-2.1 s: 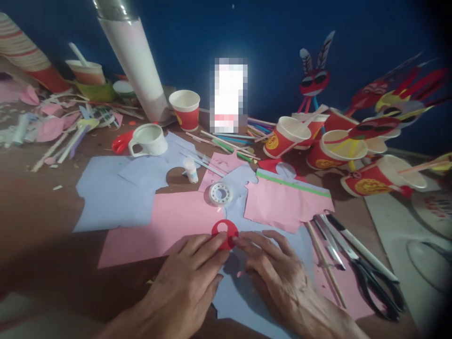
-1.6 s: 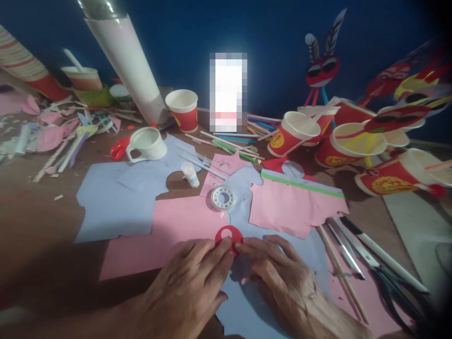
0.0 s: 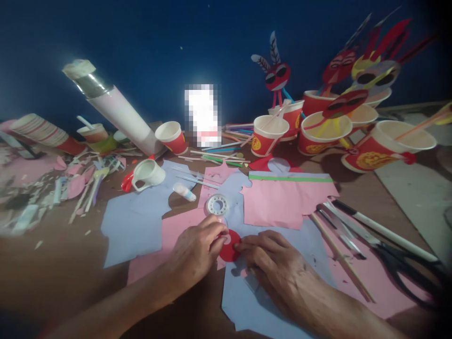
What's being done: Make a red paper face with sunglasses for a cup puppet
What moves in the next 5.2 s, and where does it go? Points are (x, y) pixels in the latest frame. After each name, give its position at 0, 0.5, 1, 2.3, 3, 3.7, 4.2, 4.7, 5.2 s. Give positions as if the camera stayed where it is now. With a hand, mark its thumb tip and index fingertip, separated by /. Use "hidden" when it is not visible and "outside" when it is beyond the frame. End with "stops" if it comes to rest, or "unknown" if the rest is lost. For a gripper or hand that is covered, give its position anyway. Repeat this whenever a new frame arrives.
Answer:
small pink paper oval: (227, 239) (226, 239) (227, 239) (224, 238) (224, 238) (224, 238) (225, 237) (216, 233) (219, 238)
left hand: (223, 235)/(227, 239) (224, 236)/(230, 235) (224, 235)/(226, 240) (221, 234)/(222, 242) (221, 234)/(222, 239) (224, 235)/(226, 242) (224, 234)/(228, 242) (212, 235)/(220, 229) (215, 241)/(219, 225)
right hand: (255, 264)/(244, 271) (253, 264)/(243, 270) (253, 265)/(244, 268) (254, 267)/(243, 266) (256, 266)/(243, 265) (253, 266)/(243, 268) (245, 267)/(236, 261) (245, 266)/(235, 258) (249, 264)/(236, 261)

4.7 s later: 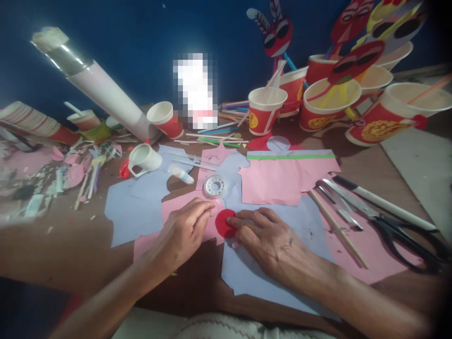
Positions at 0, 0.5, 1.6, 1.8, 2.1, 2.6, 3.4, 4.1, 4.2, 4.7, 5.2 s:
small pink paper oval: (213, 212) (216, 218) (213, 214) (212, 214) (212, 214) (215, 213) (222, 218) stops
left hand: (209, 214)/(217, 209) (213, 220)/(216, 205) (211, 217)/(217, 211) (210, 215)/(217, 209) (209, 217)/(209, 218) (213, 215)/(214, 217) (220, 220)/(225, 223) stops

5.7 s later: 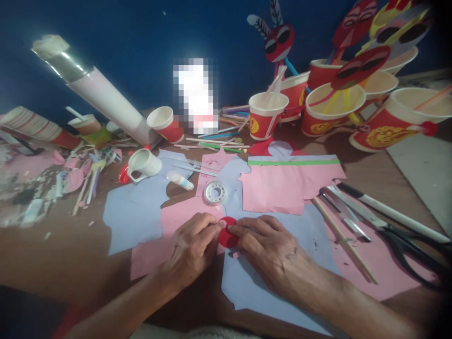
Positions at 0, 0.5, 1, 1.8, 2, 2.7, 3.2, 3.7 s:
left hand: (220, 231)/(226, 229) (220, 230)/(226, 232) (216, 236)/(226, 231) (213, 249)/(225, 231) (217, 252)/(226, 232) (222, 260)/(227, 237) (226, 266)/(225, 238) (231, 274)/(221, 246)
right hand: (244, 248)/(232, 244) (241, 248)/(232, 245) (241, 247)/(231, 244) (240, 250)/(229, 245) (241, 249)/(231, 247) (241, 253)/(231, 256) (244, 251)/(234, 256) (241, 259)/(228, 251)

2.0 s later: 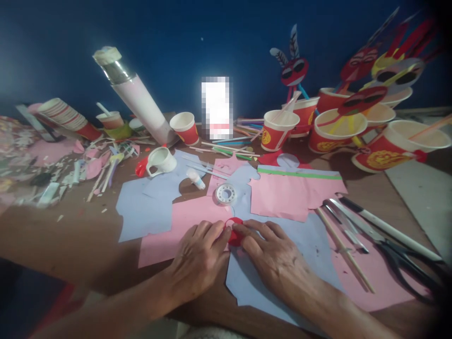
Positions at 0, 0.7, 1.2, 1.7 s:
left hand: (225, 248)/(234, 230) (230, 255)/(235, 234) (232, 262)/(233, 235) (237, 269)/(229, 243)
right hand: (248, 246)/(238, 244) (249, 249)/(239, 252) (251, 247)/(241, 252) (248, 255)/(235, 248)

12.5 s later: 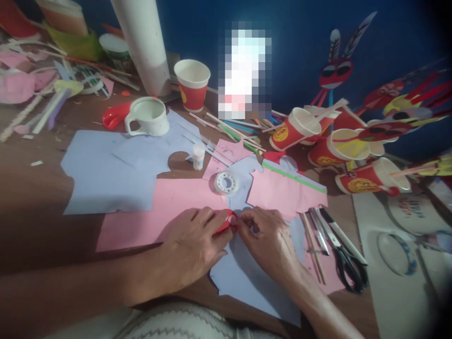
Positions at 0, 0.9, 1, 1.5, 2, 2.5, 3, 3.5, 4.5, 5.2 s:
right hand: (240, 219)/(241, 228) (238, 219)/(240, 227) (238, 219)/(240, 228) (238, 219)/(241, 227) (238, 218)/(241, 226) (252, 215)/(247, 215) (249, 238)/(234, 224) (247, 233)/(235, 219) (250, 237)/(232, 219) (251, 244)/(233, 230)

